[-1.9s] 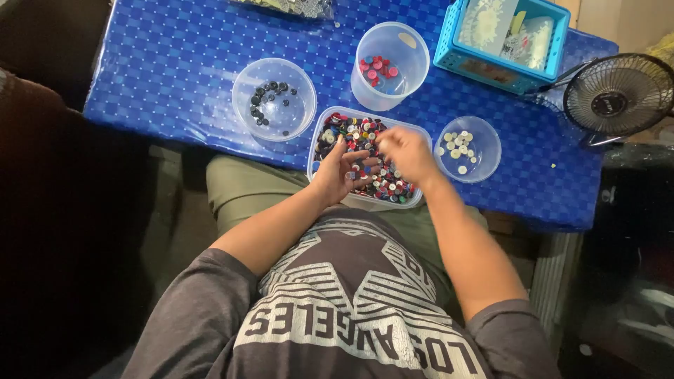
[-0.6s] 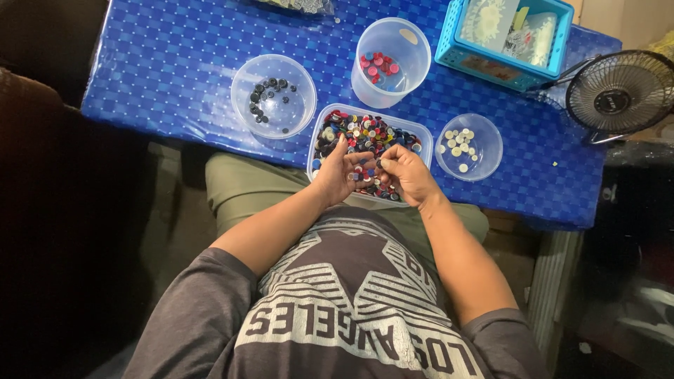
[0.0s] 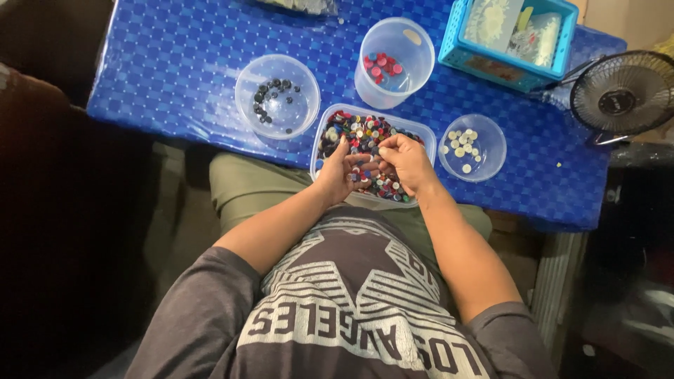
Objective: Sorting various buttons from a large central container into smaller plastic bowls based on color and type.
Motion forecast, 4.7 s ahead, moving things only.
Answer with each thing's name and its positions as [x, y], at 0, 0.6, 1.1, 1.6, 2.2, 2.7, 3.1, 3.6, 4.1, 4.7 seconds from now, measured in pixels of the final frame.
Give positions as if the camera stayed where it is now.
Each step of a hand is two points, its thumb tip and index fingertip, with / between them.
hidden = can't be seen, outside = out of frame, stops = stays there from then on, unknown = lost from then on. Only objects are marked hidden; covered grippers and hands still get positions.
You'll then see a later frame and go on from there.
right hand: [382, 150]/[381, 146] [381, 157]/[379, 155] [378, 163]/[377, 158] [383, 159]/[380, 157] [377, 154]/[380, 154] [368, 132]/[366, 121] [372, 169]/[369, 164] [363, 168]/[364, 168] [358, 122]/[355, 104] [374, 155]/[374, 158]

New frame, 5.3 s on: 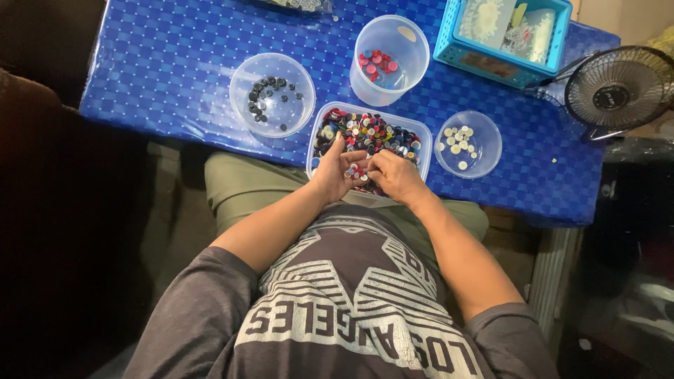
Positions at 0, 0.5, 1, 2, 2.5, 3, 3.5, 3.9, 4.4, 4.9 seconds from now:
right hand: [365, 173]/[370, 171] [402, 98]/[403, 97] [359, 176]/[368, 175] [372, 167]/[372, 161] [362, 174]/[362, 167] [362, 174]/[367, 172] [385, 157]/[385, 156] [385, 129]/[381, 122] [368, 155]/[375, 157] [359, 160]/[358, 157]

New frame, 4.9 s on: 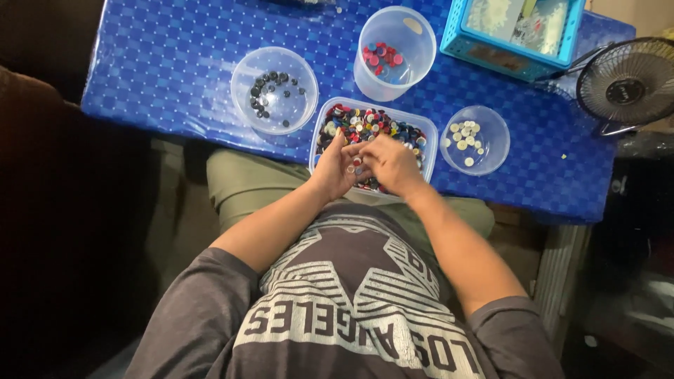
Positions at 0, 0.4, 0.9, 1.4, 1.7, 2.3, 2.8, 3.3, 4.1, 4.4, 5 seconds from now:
left hand: [340, 133]/[369, 144] [340, 133]/[370, 146] [336, 130]/[370, 144] [339, 131]/[371, 146] [339, 130]/[371, 148] [338, 130]/[370, 148] [337, 131]/[370, 145] [333, 133]/[365, 144] [343, 130]/[366, 139] [361, 136]/[350, 130] [366, 162]/[349, 144]
right hand: [362, 157]/[362, 154] [366, 157]/[371, 157] [384, 123]/[384, 116] [365, 153]/[368, 152] [455, 139]/[452, 132] [428, 104]/[423, 91] [387, 147]/[380, 143] [354, 175]/[362, 174] [404, 133]/[399, 130] [405, 157]/[413, 143] [387, 159]/[400, 144]

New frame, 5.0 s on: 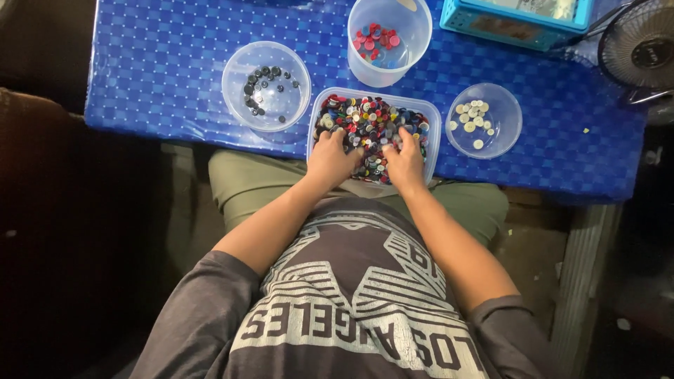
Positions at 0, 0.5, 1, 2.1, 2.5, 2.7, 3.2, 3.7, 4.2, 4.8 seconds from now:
left hand: [361, 153]/[343, 135] [360, 143]/[355, 129] [344, 118]/[341, 102] [362, 140]/[373, 131] [338, 139]/[339, 132] [337, 140]/[338, 133] [355, 142]/[349, 134] [366, 129]/[366, 127] [363, 131]/[364, 121] [374, 138]/[369, 134]
right hand: [385, 147]/[399, 131] [369, 149]/[365, 140] [403, 134]/[408, 116] [393, 154]/[383, 146] [405, 153]/[399, 145] [404, 153]/[398, 144] [394, 153]/[393, 132] [396, 131]/[386, 125] [406, 131]/[393, 129] [399, 140]/[387, 136]

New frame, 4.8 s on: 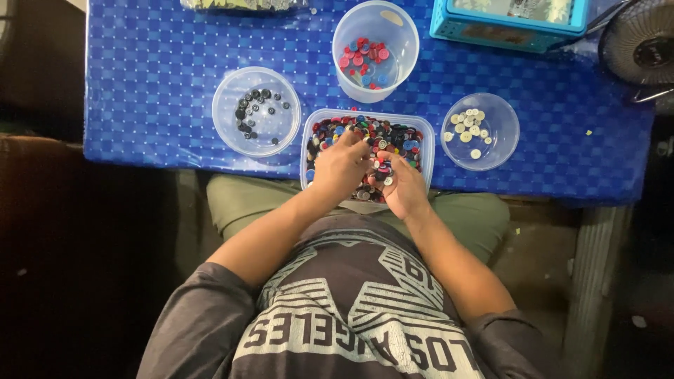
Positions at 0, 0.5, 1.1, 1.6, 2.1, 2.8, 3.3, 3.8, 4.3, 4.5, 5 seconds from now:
large pink button: hidden hidden hidden hidden hidden hidden hidden [375, 163] [369, 164] [365, 163] [368, 127]
left hand: [368, 161]/[362, 158] [364, 165]/[362, 157] [375, 90]/[371, 81] [391, 174]/[385, 168] [386, 161]/[387, 154] [386, 104]/[386, 80] [379, 173]/[372, 176] [373, 166]/[371, 169] [364, 163]/[364, 163] [360, 163]/[367, 154] [363, 168]/[362, 163]
right hand: [394, 159]/[382, 154] [409, 156]/[392, 152] [413, 153]/[389, 152] [411, 155]/[384, 159] [413, 150]/[384, 154] [412, 155]/[380, 154] [417, 154]/[379, 152] [410, 154]/[380, 153] [386, 151]/[369, 151] [380, 152]/[366, 149] [382, 157]/[372, 150]

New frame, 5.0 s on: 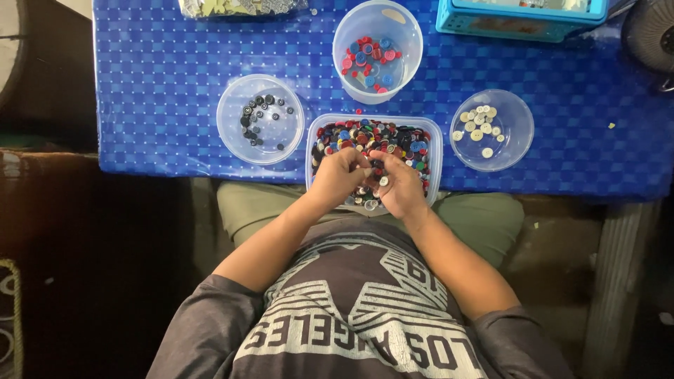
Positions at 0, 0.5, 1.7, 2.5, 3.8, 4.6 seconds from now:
large pink button: [371, 130] [373, 88] [369, 46] stops
left hand: [367, 174]/[366, 168] [375, 94]/[375, 75] [375, 168]/[370, 167] [360, 170]/[360, 167] [292, 135]/[295, 139] [375, 177]/[368, 172]
right hand: [387, 161]/[376, 153] [381, 159]/[371, 156] [410, 153]/[368, 151] [408, 153]/[368, 154] [418, 148]/[369, 151] [410, 153]/[368, 153]

